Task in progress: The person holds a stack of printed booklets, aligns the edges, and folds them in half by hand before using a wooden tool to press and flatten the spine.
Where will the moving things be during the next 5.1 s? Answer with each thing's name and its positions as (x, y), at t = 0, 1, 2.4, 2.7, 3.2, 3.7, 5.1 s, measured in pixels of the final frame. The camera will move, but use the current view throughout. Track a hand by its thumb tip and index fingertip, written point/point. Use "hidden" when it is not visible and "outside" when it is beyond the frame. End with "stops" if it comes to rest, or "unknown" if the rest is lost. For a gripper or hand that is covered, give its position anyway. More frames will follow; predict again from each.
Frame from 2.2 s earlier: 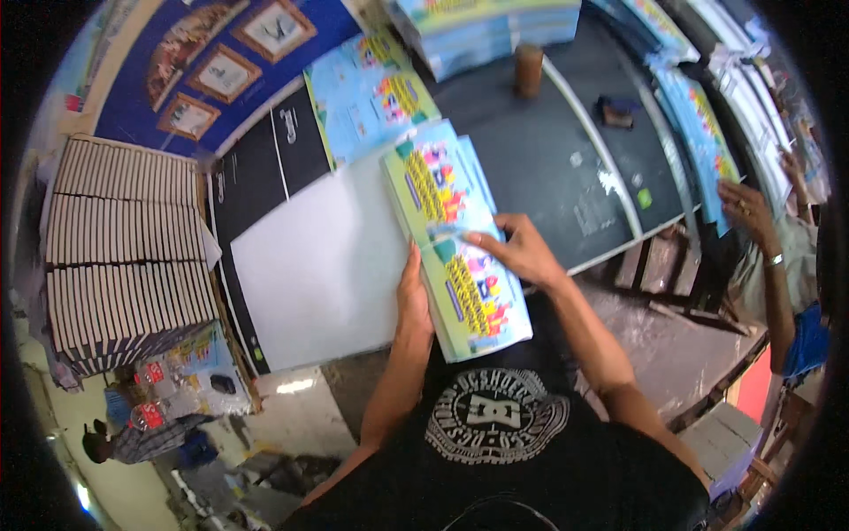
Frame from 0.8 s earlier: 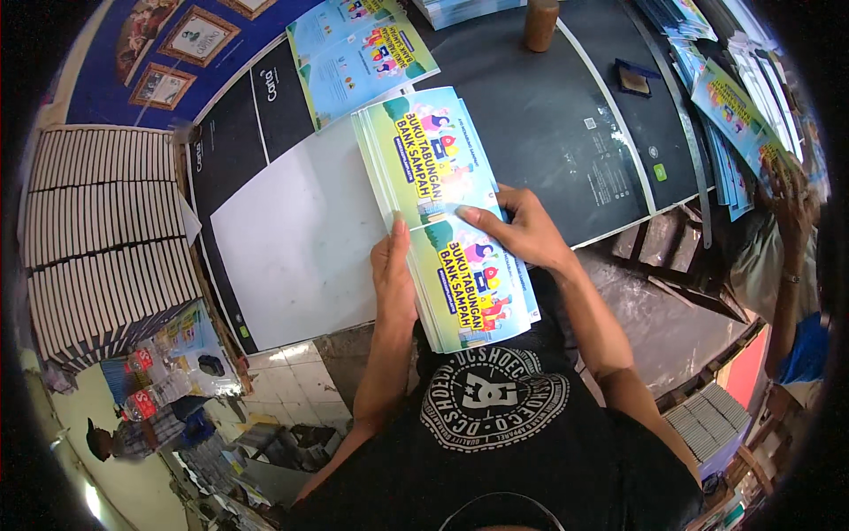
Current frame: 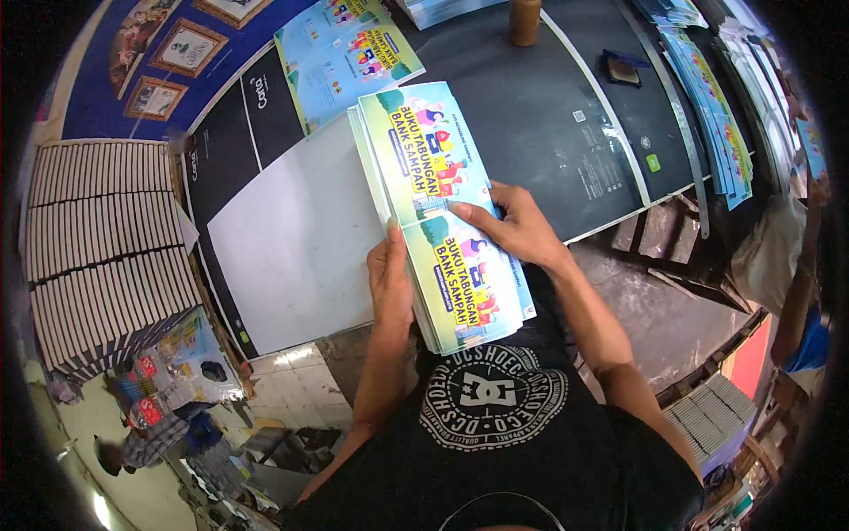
stack of colorful printed booklets: (438, 216) (424, 222) (338, 239) (352, 231) (399, 229) (361, 242) (365, 246)
left hand: (387, 225)/(424, 220) (374, 235)/(403, 233) (302, 266)/(320, 250) (301, 249)/(322, 233) (355, 239)/(373, 229) (312, 269)/(333, 243) (316, 269)/(342, 247)
right hand: (457, 210)/(461, 210) (459, 213)/(458, 213) (474, 198)/(473, 156) (470, 208)/(456, 195) (438, 227)/(447, 220) (450, 226)/(450, 189) (468, 221)/(467, 186)

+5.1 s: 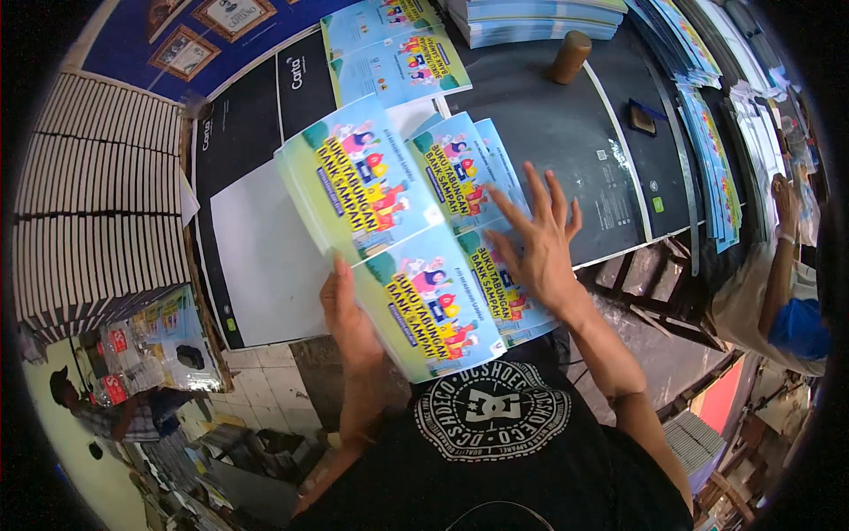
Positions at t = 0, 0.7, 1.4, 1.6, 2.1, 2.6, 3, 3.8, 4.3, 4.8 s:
stack of colorful printed booklets: (391, 246) (382, 253) (396, 250) (374, 244) (452, 222) (436, 232) (403, 235) (382, 240) (423, 243) (405, 235)
left hand: (338, 262)/(367, 243) (335, 268)/(363, 249) (360, 250)/(388, 241) (323, 261)/(351, 244) (408, 226)/(439, 214) (385, 234)/(412, 220) (350, 254)/(378, 234) (332, 261)/(356, 240) (374, 245)/(408, 243) (347, 253)/(375, 229)
right hand: (492, 235)/(494, 203) (494, 230)/(507, 194) (490, 230)/(494, 220) (504, 219)/(519, 189) (492, 214)/(487, 210) (475, 230)/(483, 231) (480, 229)/(479, 206) (478, 225)/(474, 200) (466, 237)/(471, 226) (481, 225)/(472, 187)

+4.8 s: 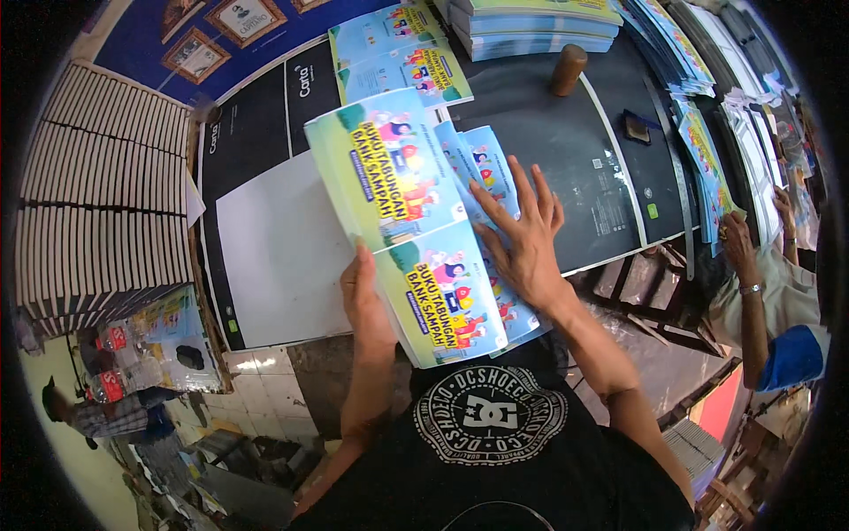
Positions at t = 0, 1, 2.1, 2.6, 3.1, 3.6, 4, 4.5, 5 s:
stack of colorful printed booklets: (411, 236) (365, 249) (369, 246) (440, 242) (363, 242) (436, 231) (446, 234) (350, 253) (413, 246)
left hand: (356, 251)/(383, 230) (315, 260)/(346, 236) (313, 262)/(340, 236) (389, 239)/(420, 230) (314, 252)/(343, 227) (382, 237)/(410, 226) (397, 234)/(428, 225) (311, 264)/(337, 237) (395, 246)/(421, 234)
right hand: (484, 229)/(477, 193) (483, 237)/(490, 217) (480, 239)/(476, 201) (468, 246)/(472, 229) (483, 239)/(485, 199) (491, 231)/(480, 216) (478, 239)/(481, 229) (485, 234)/(478, 204) (483, 230)/(481, 221)

